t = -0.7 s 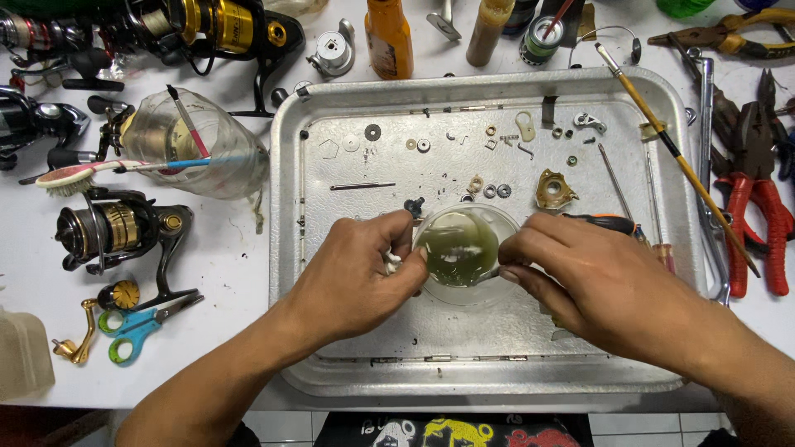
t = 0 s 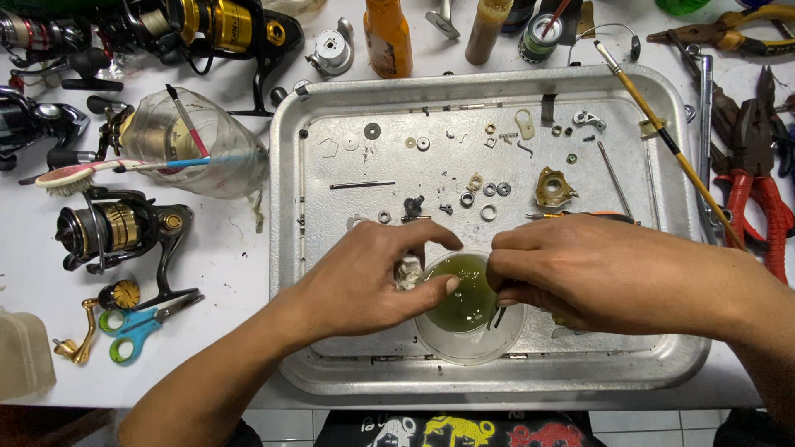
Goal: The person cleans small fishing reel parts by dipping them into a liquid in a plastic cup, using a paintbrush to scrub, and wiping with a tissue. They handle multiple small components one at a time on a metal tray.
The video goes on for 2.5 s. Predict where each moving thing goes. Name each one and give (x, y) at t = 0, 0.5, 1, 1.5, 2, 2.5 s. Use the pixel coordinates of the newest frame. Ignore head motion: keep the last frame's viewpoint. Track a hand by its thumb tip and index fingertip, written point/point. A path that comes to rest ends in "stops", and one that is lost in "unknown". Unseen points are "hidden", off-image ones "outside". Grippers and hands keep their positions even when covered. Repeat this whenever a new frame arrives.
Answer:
clear plastic cup: (468, 308) (467, 310) (466, 318) (465, 317) (460, 311) (416, 326)
metal tweezers: (499, 313) (492, 282) (517, 292) (522, 297) (517, 289) (526, 184)
crumpled tissue: (407, 269) (401, 274) (399, 277) (396, 279) (392, 275) (366, 278)
left hand: (452, 285)/(458, 252) (427, 272)/(456, 261) (431, 274)/(459, 264) (427, 280)/(462, 255) (438, 276)/(450, 255) (400, 285)/(420, 273)
right hand: (514, 304)/(507, 294) (511, 273)/(507, 260) (538, 294)/(530, 275) (542, 304)/(536, 279) (538, 297)/(526, 274) (539, 199)/(531, 176)

